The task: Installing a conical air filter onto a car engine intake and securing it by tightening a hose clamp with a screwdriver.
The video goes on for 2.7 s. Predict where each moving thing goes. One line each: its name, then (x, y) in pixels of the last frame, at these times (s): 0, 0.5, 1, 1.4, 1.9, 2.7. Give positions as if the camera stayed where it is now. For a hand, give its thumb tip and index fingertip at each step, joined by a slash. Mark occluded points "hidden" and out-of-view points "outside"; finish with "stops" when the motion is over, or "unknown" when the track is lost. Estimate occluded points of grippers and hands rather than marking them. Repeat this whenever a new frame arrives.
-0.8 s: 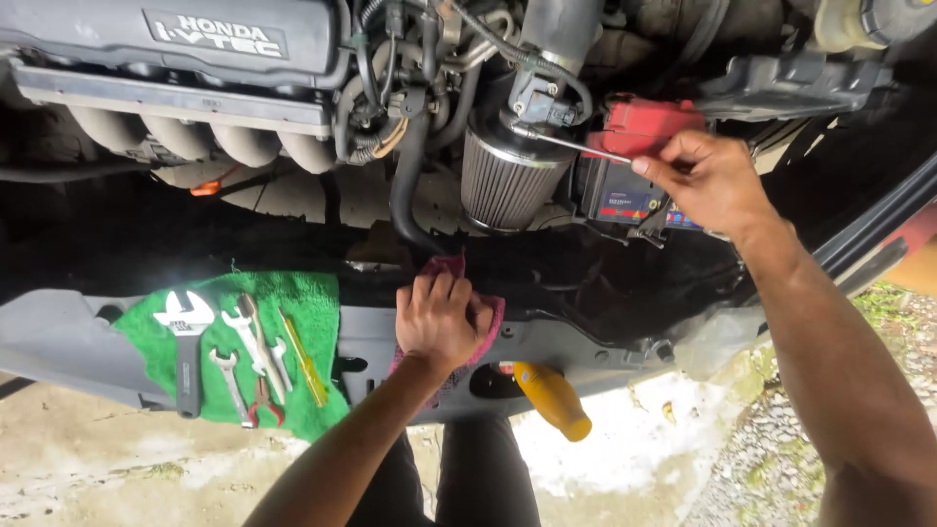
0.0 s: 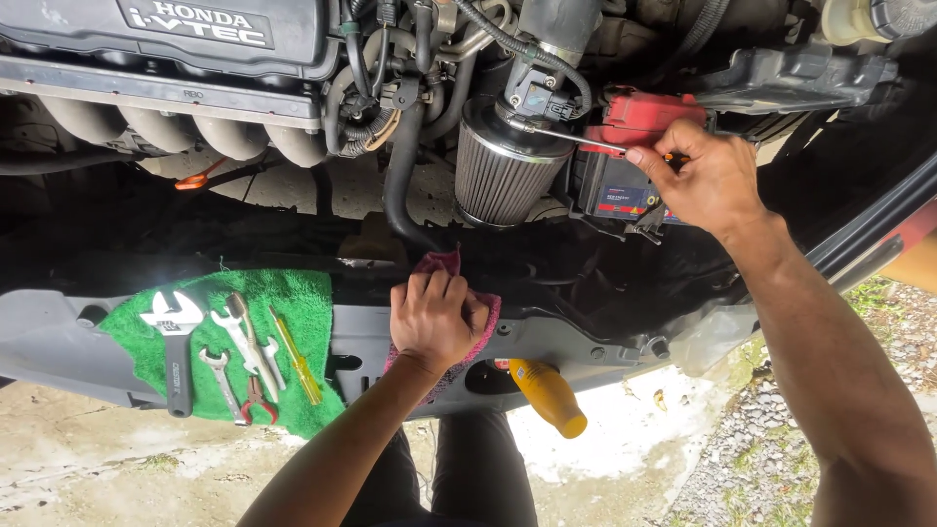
long screwdriver with orange and black handle: (627, 149) (628, 159) (622, 154) (612, 172) (479, 323) (253, 340)
left hand: (465, 298)/(461, 300) (468, 296)/(458, 298) (466, 299)/(461, 301) (467, 301)/(460, 302) (410, 314)/(417, 323) (180, 362)/(194, 369)
right hand: (637, 150)/(662, 157) (650, 172)/(660, 163) (641, 164)/(657, 167) (637, 189)/(645, 194) (468, 374)/(469, 356) (238, 381)/(254, 360)

